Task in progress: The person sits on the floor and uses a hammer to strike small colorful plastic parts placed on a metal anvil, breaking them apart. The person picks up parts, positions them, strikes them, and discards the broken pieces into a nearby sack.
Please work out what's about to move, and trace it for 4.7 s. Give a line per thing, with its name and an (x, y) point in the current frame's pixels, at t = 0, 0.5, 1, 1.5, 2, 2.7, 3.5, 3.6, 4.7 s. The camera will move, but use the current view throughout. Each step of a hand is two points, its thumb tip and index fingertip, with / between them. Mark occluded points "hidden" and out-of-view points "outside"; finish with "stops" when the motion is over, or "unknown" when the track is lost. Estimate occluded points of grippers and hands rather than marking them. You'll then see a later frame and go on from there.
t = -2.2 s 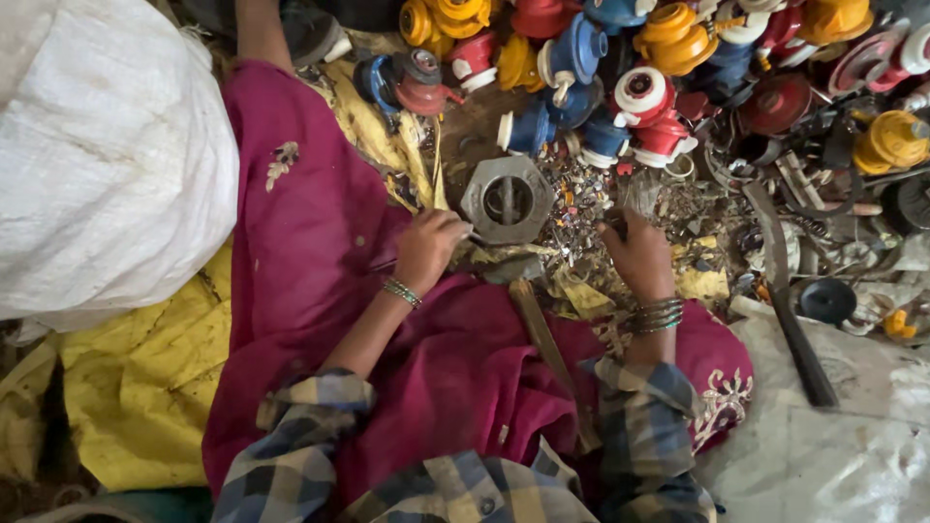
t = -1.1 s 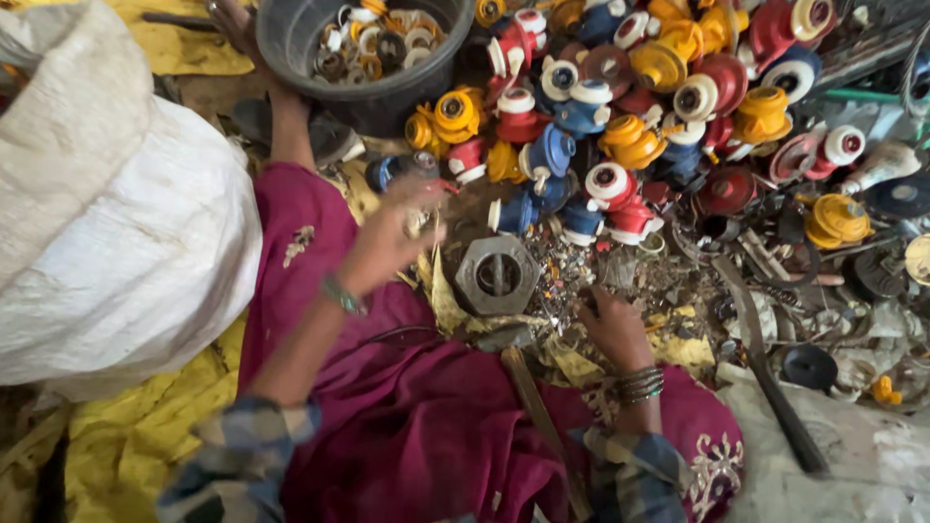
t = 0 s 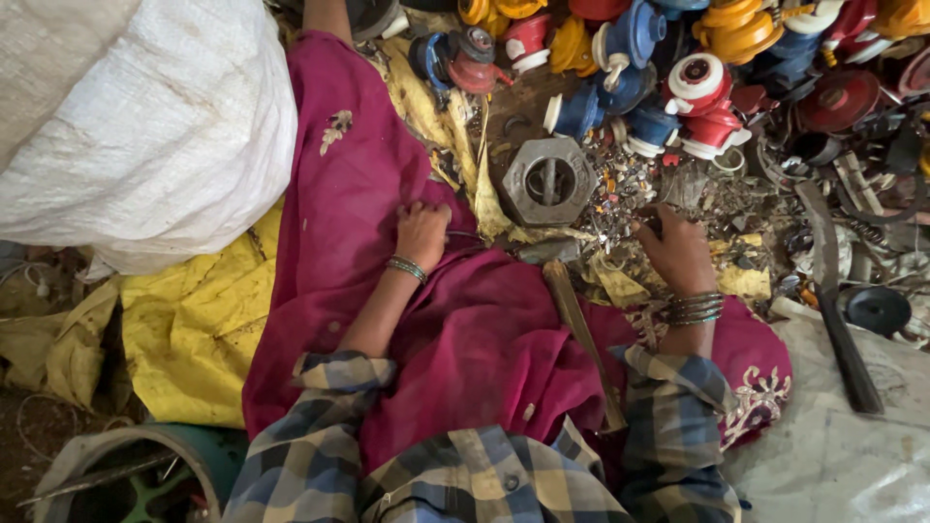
metal pliers: (448, 235) (465, 232) (654, 175) (795, 225) (780, 224) (762, 224) stops
bunch of metal springs and brass ring: hidden hidden hidden hidden hidden (684, 184) (695, 208) (705, 207) (702, 206)
left hand: (446, 234)/(442, 223) (441, 227)/(446, 223) (602, 211)/(614, 197) (611, 191)/(622, 181) (625, 157)/(632, 151) (680, 172)/(694, 171) (561, 123)/(565, 111) (483, 108)/(493, 103) (471, 107)/(477, 96)
right hand: (634, 225)/(643, 214) (638, 229)/(653, 222) (668, 193)/(623, 196) (786, 229)/(793, 234) (767, 206)/(783, 200) (757, 172)/(710, 160) (724, 204)/(706, 190) (735, 206)/(715, 191) (733, 203)/(712, 190)

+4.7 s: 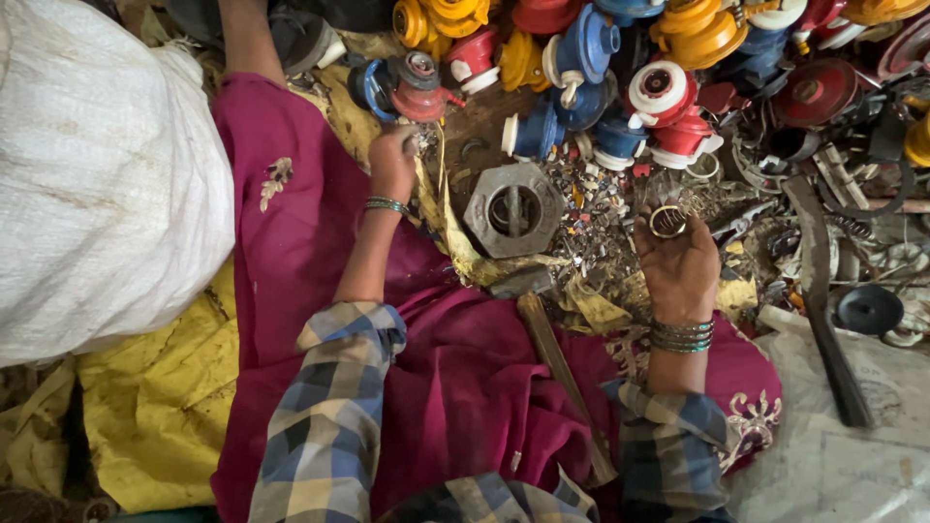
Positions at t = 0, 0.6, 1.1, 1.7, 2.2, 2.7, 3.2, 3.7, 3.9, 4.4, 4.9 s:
bunch of metal springs and brass ring: (667, 222) (664, 221) (670, 225) (646, 244) (636, 248) (476, 266) hidden hidden hidden hidden hidden
left hand: (415, 143)/(419, 131) (437, 163)/(437, 155) (439, 156)/(439, 158) (630, 237)/(638, 229) (407, 205)/(411, 188) (345, 178)/(347, 169) (346, 178)/(351, 169) (359, 180)/(364, 173) (363, 179)/(368, 174) (364, 174)/(367, 167) (361, 173)/(365, 166)
right hand: (698, 217)/(675, 206) (691, 216)/(671, 207) (697, 222)/(674, 207) (661, 216)/(642, 211) (664, 235)/(650, 226) (473, 268)/(469, 244) outside (589, 161)/(592, 144) (620, 191)/(625, 172) (501, 198)/(506, 179) outside

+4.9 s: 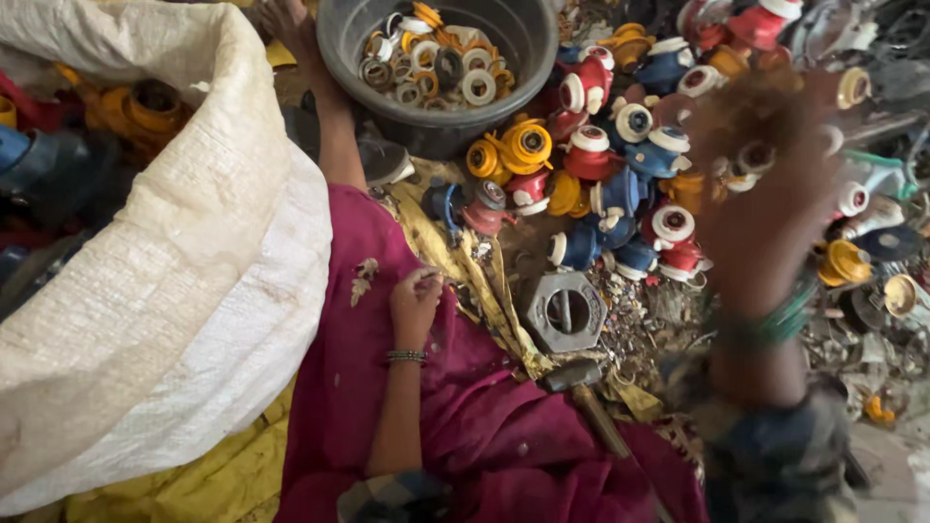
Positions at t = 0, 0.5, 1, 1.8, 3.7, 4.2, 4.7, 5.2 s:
long curved knife: (802, 386) (802, 386) (802, 386) (808, 387) (716, 311) stops
small metal ring scraps: hidden hidden hidden hidden (902, 361) (866, 335) (913, 345) outside
left hand: (438, 277)/(438, 272) (439, 288)/(433, 289) (423, 374)/(413, 339) (431, 423)/(429, 391) (433, 409)/(445, 402) unknown
right hand: (711, 144)/(729, 116) (709, 425)/(729, 404) (674, 454)/(697, 430) (794, 401)/(813, 395) (900, 347)/(904, 344) (836, 324)/(855, 319) (889, 332)/(895, 330) (918, 331)/outside

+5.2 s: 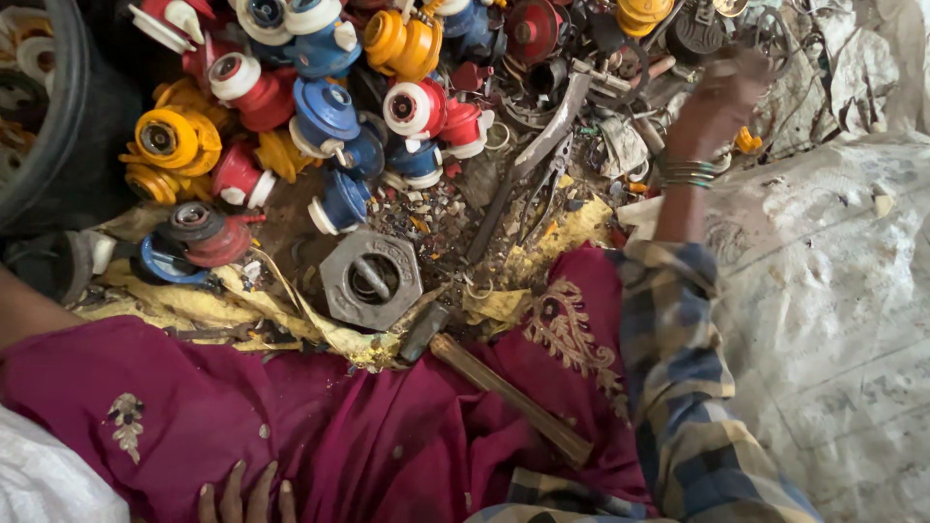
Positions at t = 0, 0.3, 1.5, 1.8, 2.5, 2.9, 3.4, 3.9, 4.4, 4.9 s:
wooden-handled hammer: (494, 389) (494, 389) (494, 389) (494, 389) (494, 389) (494, 389) (489, 368) (501, 285) (566, 230) (560, 249)
small metal ring scraps: (748, 65) (847, 66) hidden hidden hidden hidden hidden hidden hidden hidden
left hand: (285, 483)/(282, 481) (285, 483)/(282, 484) (293, 498)/(272, 482) (291, 495)/(271, 479) (289, 498)/(273, 480) (292, 497)/(275, 479) (288, 498)/(270, 480) (286, 495)/(268, 476) (286, 491)/(268, 473) (371, 350)/(322, 316)
right hand: (724, 67)/(734, 49) (823, 49)/(862, 41) outside (366, 229)/(352, 199) (519, 175)/(516, 159) (451, 286)/(488, 287) (437, 356)/(462, 335) (489, 230)/(490, 238) (558, 184)/(598, 188) (392, 329)/(418, 256)

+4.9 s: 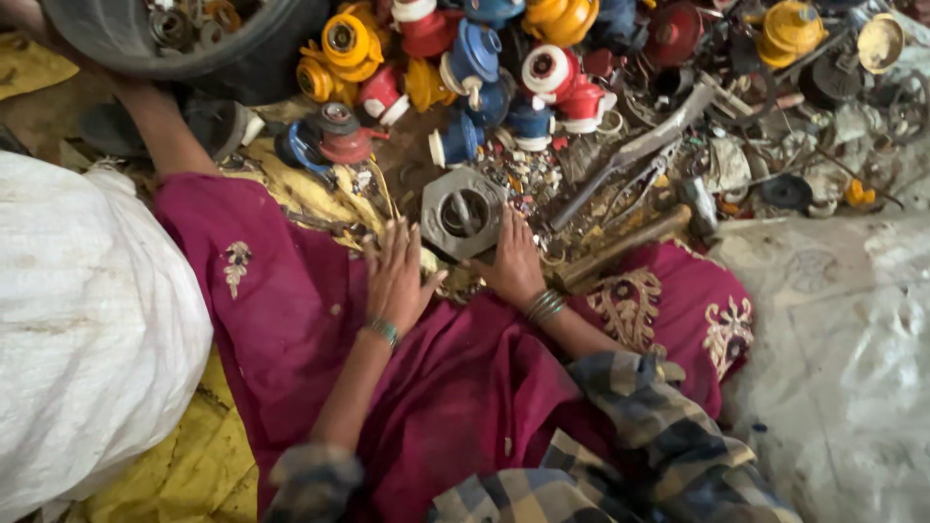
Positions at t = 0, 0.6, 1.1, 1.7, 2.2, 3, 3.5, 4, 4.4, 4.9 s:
hexagonal iron weight (anvil): (464, 212) (470, 197) (477, 193) stops
red gas regulator with cream collar: hidden hidden hidden hidden hidden hidden outside outside outside (609, 185)
left hand: (443, 273)/(411, 228) (468, 252)/(425, 199) (485, 250)/(435, 202) (430, 248)/(429, 237) (435, 250)/(422, 223) (465, 273)/(438, 240) (476, 271)/(446, 256) (488, 270)/(458, 262) (491, 270)/(461, 267) (462, 266)/(454, 256)
right hand: (465, 262)/(510, 202) (483, 256)/(508, 180) (497, 248)/(507, 169) (472, 278)/(473, 261) (481, 262)/(477, 247) (477, 263)/(473, 252) (527, 190)/(525, 173) outside outside (660, 186)/(617, 165)

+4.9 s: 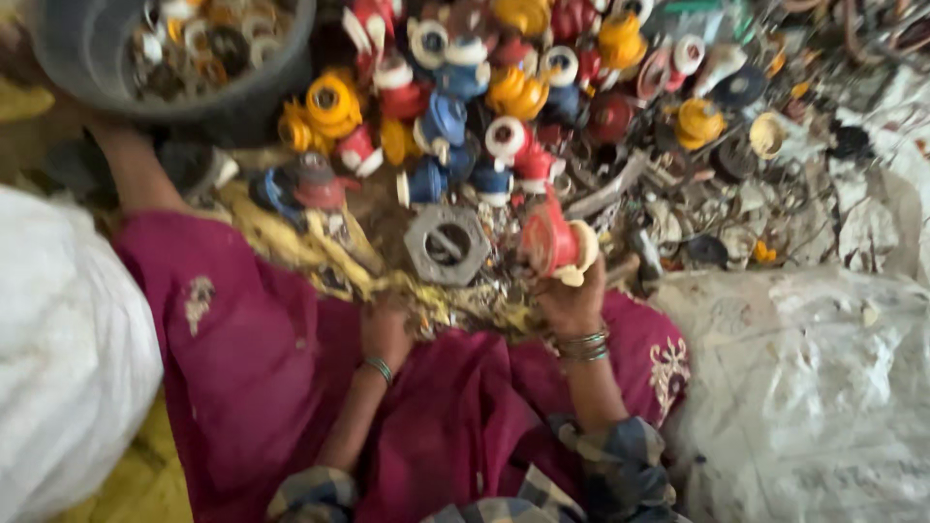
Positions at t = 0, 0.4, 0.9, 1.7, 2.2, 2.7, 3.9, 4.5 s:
wooden-handled hammer: (622, 269) (622, 269) (622, 269) (614, 278) (570, 293) (452, 304) (440, 306) (455, 298)
red gas regulator with cream collar: (557, 243) (462, 296) (402, 274) (413, 265) (416, 262) (415, 266) stops
left hand: (419, 315)/(411, 304) (480, 325)/(434, 266) (425, 294)/(376, 248) (433, 287)/(379, 236) (430, 283)/(391, 238) stops
right hand: (600, 245)/(562, 225) (496, 280)/(466, 275) (548, 292)/(566, 272) (620, 265)/(612, 264) (581, 305)/(572, 307) (483, 360)/(503, 334) (481, 355)/(500, 328) (494, 341)/(514, 325)

